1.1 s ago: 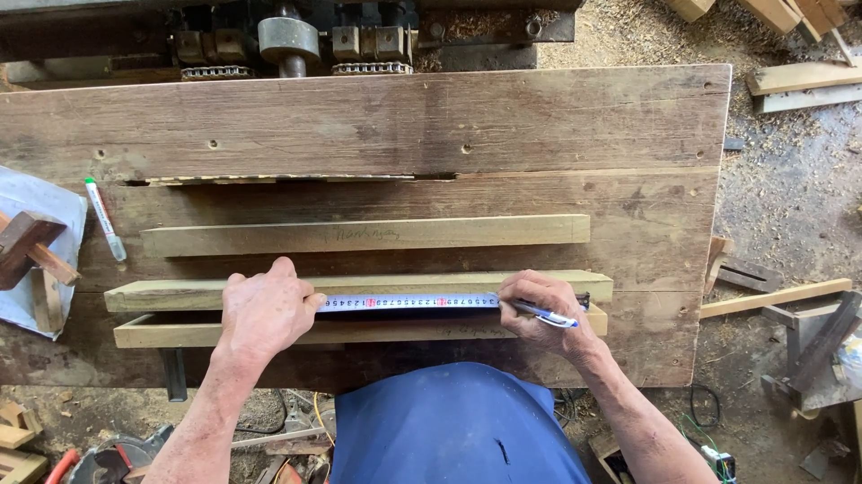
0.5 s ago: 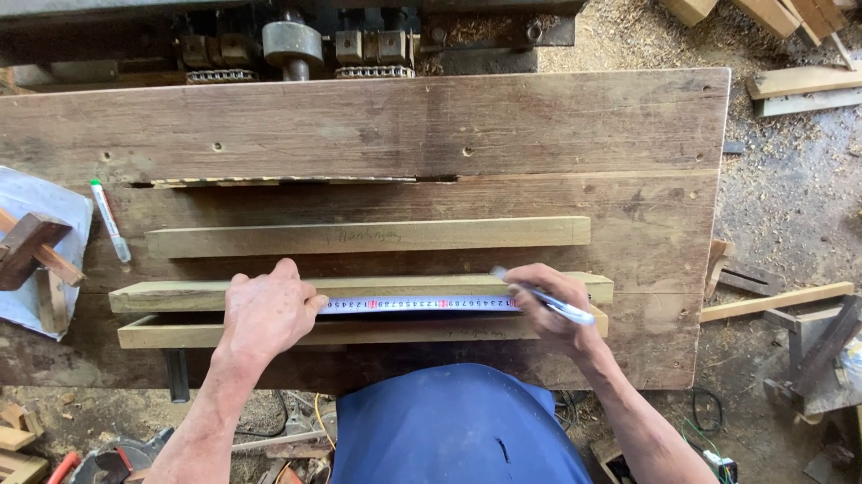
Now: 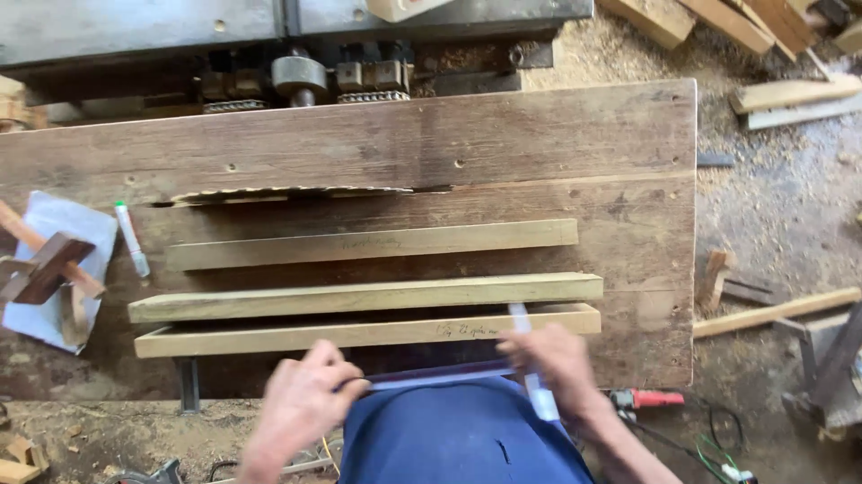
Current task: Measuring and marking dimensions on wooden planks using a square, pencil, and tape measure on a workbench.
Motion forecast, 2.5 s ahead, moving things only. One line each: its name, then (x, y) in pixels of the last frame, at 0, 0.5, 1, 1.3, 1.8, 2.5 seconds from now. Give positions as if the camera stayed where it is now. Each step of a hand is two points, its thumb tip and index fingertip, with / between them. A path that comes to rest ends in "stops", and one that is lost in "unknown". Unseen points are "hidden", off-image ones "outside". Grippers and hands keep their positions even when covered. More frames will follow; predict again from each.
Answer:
tape measure with red and black numbers: (439, 375) (404, 372) (325, 326) (328, 318) (324, 324) (320, 316)
blue and white pen: (532, 363) (568, 357) (499, 343) (491, 337) (488, 337) (503, 335)
left hand: (368, 381)/(361, 386) (258, 384)/(256, 383) (177, 333)/(178, 335) (184, 328)/(184, 334) (175, 332)/(175, 348) (138, 319)/(135, 319)
right hand: (510, 357)/(500, 344) (535, 345)/(535, 349) (471, 321)/(485, 326) (466, 313)/(474, 325) (469, 310)/(474, 305) (481, 304)/(489, 323)

